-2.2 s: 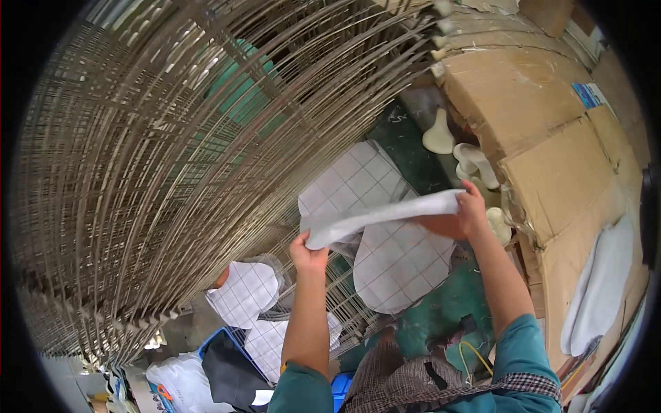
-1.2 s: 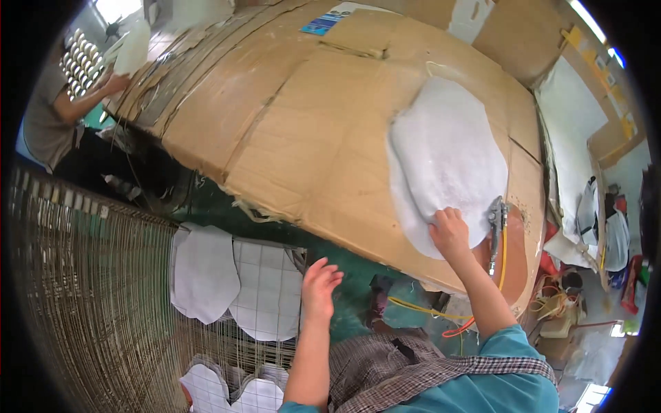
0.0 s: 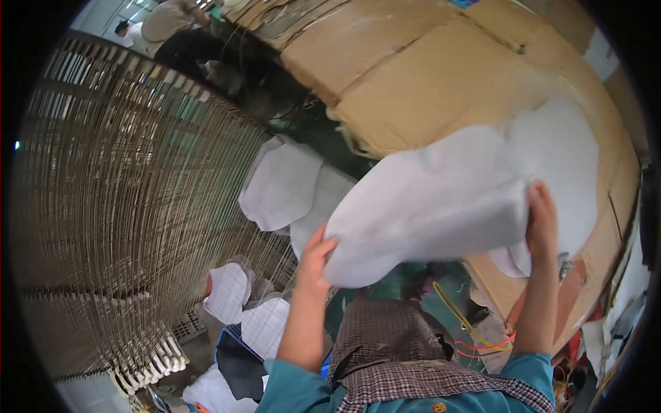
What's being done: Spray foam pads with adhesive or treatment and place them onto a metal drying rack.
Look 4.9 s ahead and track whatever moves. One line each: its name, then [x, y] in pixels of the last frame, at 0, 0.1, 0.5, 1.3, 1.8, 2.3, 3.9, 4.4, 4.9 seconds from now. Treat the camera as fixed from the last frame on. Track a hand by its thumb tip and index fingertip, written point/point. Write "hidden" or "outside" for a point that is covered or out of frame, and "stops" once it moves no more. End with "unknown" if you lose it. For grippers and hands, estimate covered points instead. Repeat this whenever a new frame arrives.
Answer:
white saddle-shaped pad: [429, 210] [378, 239] [330, 252] [332, 219] stops
metal spray gun: [564, 266] [564, 266] [564, 266] [564, 266] [564, 266] [583, 353] hidden hidden hidden
left hand: [335, 244]/[336, 224] [289, 275]/[292, 256] [286, 283]/[286, 268] [302, 273]/[290, 265] [403, 234]/[407, 218] [524, 248]/[535, 227] [390, 258]/[390, 251] [379, 260]/[380, 255] [399, 242]/[400, 234]
right hand: [526, 190]/[522, 192] [472, 215]/[472, 214] [373, 211]/[371, 201] [398, 253]/[403, 245] [532, 294]/[556, 278] [559, 354]/[578, 336] outside outside outside/[553, 411]

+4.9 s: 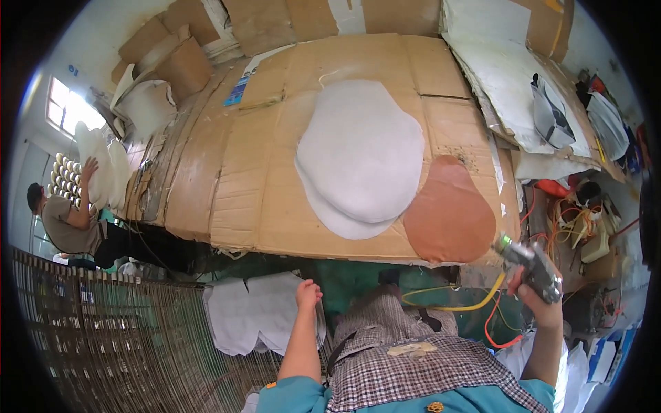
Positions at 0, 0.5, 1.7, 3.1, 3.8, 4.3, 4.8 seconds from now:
white saddle-shaped pad: [360, 152] [362, 150] [358, 134] [218, 313] [225, 312] [225, 297] [232, 293]
metal spray gun: [532, 265] [535, 244] [524, 228] [546, 261] [544, 311] [547, 271] [549, 282]
left hand: [314, 286]/[313, 281] [332, 214]/[323, 206] [334, 164]/[326, 154] [188, 311]/[153, 297] [186, 310]/[159, 283] [157, 297]/[176, 258] [164, 288]/[184, 251]
right hand: [522, 290]/[524, 254] [523, 270]/[527, 236] [526, 253]/[518, 241] [530, 278]/[536, 242] [528, 318]/[533, 282] [528, 282]/[534, 245] [528, 300]/[536, 261]

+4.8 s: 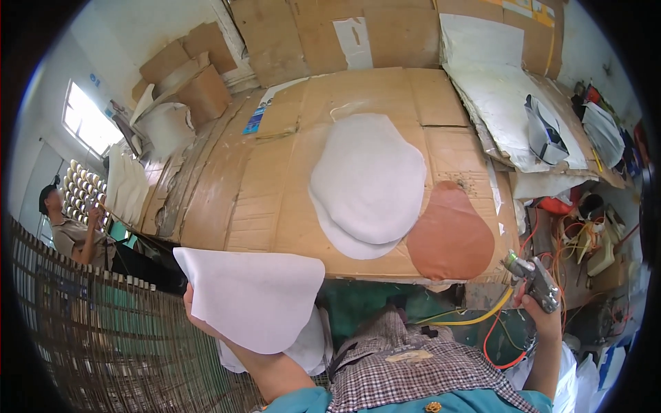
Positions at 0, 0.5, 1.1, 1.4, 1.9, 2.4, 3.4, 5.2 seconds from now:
white saddle-shaped pad: [251, 295] [255, 288] [257, 294] [257, 298] [262, 319] [295, 375] outside outside
white saddle-shaped pad: [369, 179] [369, 179] [369, 179] [369, 179] [369, 179] [369, 179] [369, 179] [372, 244]
metal spray gun: [534, 278] [533, 268] [531, 261] [523, 264] [486, 193] [437, 212] stops
left hand: [190, 284]/[211, 255] [197, 287]/[213, 252] [200, 286]/[218, 257] [198, 298]/[215, 264] [197, 330]/[208, 304] outside outside [352, 318]/[344, 308]
right hand: [521, 302]/[527, 267] [525, 286]/[532, 253] [522, 280]/[525, 252] [521, 276]/[519, 245] [476, 211]/[479, 189] [303, 318]/[295, 317] outside [395, 181]/[399, 177]

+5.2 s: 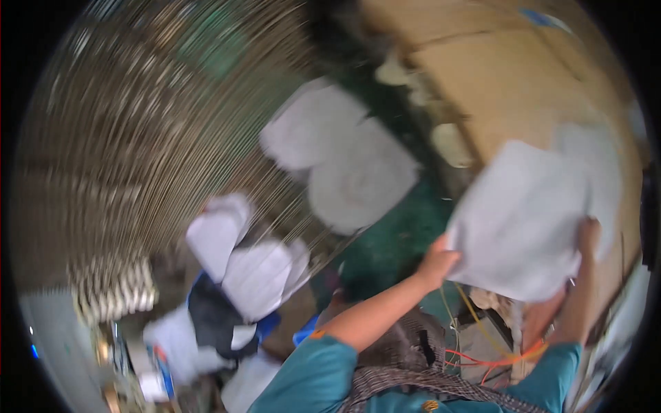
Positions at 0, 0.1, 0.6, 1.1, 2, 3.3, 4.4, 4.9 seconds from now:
white saddle-shaped pad: [518, 222] [505, 222] [297, 250] [251, 277] [251, 277] hidden hidden hidden
metal spray gun: [572, 287] [572, 287] [572, 287] [572, 287] [572, 287] [569, 385] outside outside
left hand: [449, 256]/[451, 238] [427, 258]/[431, 235] [248, 282]/[248, 265] [185, 283]/[184, 279] [300, 323]/[303, 321] unknown
right hand: [574, 214]/[576, 216] [569, 209]/[568, 213] [345, 235]/[346, 232] [324, 269]/[326, 263] [404, 267]/[404, 262] [557, 394]/[578, 371] outside outside

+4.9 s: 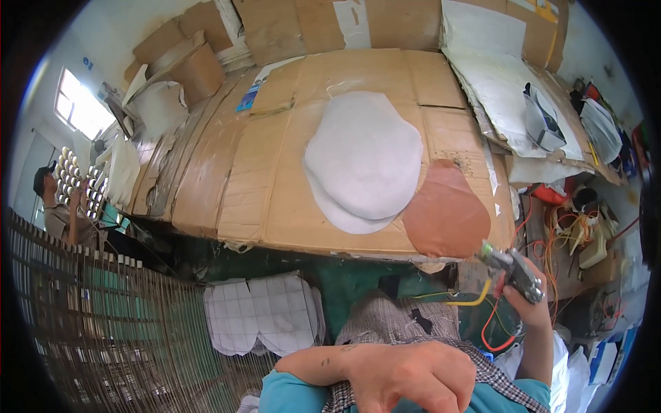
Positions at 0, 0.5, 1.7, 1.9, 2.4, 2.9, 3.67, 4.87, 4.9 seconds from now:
metal spray gun: [512, 269] [523, 253] [514, 221] [521, 234] [513, 241] [503, 245] [497, 246] [528, 266] [532, 269]
left hand: outside [445, 304]/[454, 297] [357, 211]/[353, 210] [343, 204]/[336, 205] [335, 200]/[330, 204] [335, 199]/[333, 201] [356, 187]/[353, 185] unknown
right hand: [508, 288]/[509, 255] [513, 274]/[516, 242] [508, 246]/[509, 219] [515, 255]/[515, 225] [505, 265]/[505, 235] [497, 268]/[498, 238] [493, 265]/[493, 241] [516, 291]/[520, 261] [520, 291]/[525, 262]

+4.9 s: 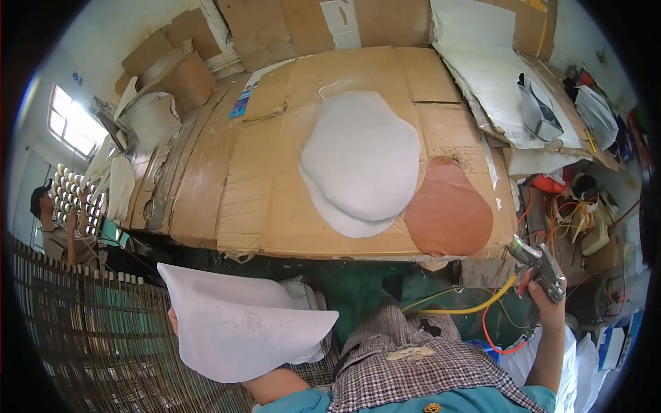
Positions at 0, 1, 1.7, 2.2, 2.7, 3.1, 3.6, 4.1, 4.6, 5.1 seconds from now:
white saddle-shaped pad: hidden [250, 308] [255, 315] [263, 311] [269, 307] [272, 302] [266, 308] [257, 318] [268, 342] [230, 327]
metal spray gun: [539, 265] [527, 277] [522, 278] [518, 252] [525, 245] [536, 252] [523, 208] [425, 182] stops
right hand: [527, 288]/[531, 258] [520, 295]/[523, 262] [518, 293]/[519, 260] [511, 272]/[512, 237] [521, 264]/[519, 233] [531, 266]/[528, 236] [516, 228]/[512, 207] [404, 204]/[401, 197] [290, 284]/[284, 281] [240, 305]/[239, 298]

